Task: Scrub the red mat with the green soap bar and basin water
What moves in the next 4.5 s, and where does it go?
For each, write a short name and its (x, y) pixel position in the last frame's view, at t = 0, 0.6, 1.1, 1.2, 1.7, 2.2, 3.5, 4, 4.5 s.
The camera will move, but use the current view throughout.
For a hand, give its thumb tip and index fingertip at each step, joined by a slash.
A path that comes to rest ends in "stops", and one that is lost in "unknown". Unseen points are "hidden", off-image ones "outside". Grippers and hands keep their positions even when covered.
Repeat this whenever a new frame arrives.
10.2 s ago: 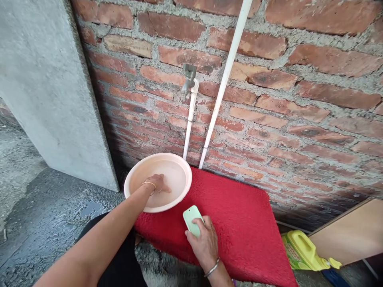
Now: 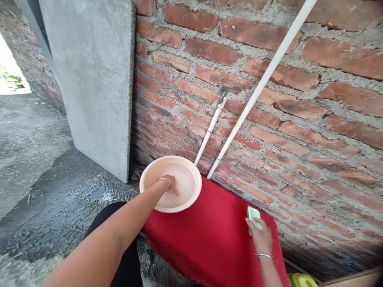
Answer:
light green soap bar: (254, 219) (220, 213) (232, 227) (221, 223) (250, 239) (217, 231) (236, 226) (226, 223) (218, 251)
right hand: (248, 217)/(253, 219) (215, 218)/(218, 213) (227, 229)/(230, 224) (216, 229)/(220, 222) (244, 240)/(248, 237) (214, 239)/(217, 231) (231, 229)/(235, 226) (222, 228)/(225, 224) (213, 262)/(217, 251)

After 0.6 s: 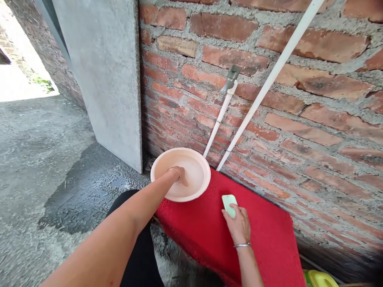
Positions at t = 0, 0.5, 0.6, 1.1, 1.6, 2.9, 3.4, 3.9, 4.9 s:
light green soap bar: (230, 206) (243, 221) (232, 216) (262, 234) (227, 223) (247, 220) (237, 216) (228, 242) (265, 279)
right hand: (225, 210)/(229, 206) (237, 222)/(241, 218) (226, 221)/(230, 215) (256, 235)/(260, 232) (223, 231)/(227, 223) (242, 222)/(246, 220) (232, 220)/(236, 217) (223, 252)/(227, 242) (255, 286)/(262, 277)

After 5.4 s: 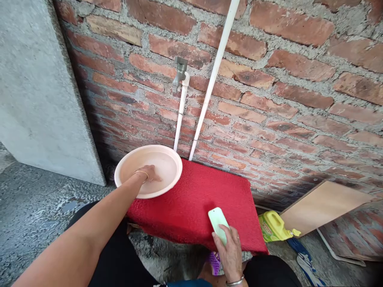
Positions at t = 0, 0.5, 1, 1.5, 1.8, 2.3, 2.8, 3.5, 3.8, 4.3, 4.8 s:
light green soap bar: (220, 225) (219, 222) (243, 227) (232, 224) (222, 221) (227, 220) (210, 217) (210, 214) (199, 208) (211, 209) (203, 206)
right hand: (214, 234)/(219, 226) (215, 232)/(219, 225) (237, 232)/(242, 227) (226, 231)/(230, 225) (216, 230)/(221, 224) (221, 227)/(226, 221) (205, 227)/(209, 220) (205, 222)/(208, 216) (194, 218)/(198, 212) (205, 215)/(209, 210) (198, 213)/(202, 209)

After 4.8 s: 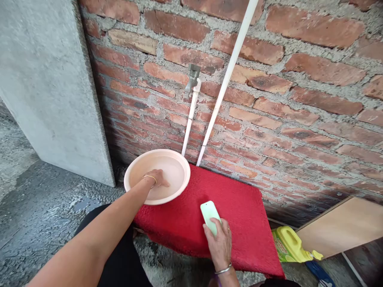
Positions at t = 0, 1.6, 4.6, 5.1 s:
light green soap bar: (211, 217) (218, 219) (225, 206) (195, 204)
right hand: (206, 225)/(210, 220) (212, 227)/(216, 222) (221, 212)/(223, 210) (193, 211)/(195, 208)

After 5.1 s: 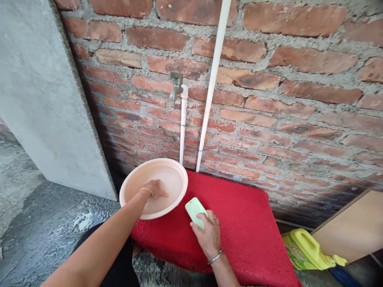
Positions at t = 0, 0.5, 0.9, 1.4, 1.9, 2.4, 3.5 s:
light green soap bar: (197, 213) (245, 212) (198, 207) (216, 201) (255, 212) (228, 205) (212, 210)
right hand: (194, 221)/(197, 217) (240, 213)/(243, 213) (197, 216)/(199, 210) (214, 210)/(216, 206) (245, 211)/(249, 211) (226, 214)/(228, 210) (214, 217)/(214, 213)

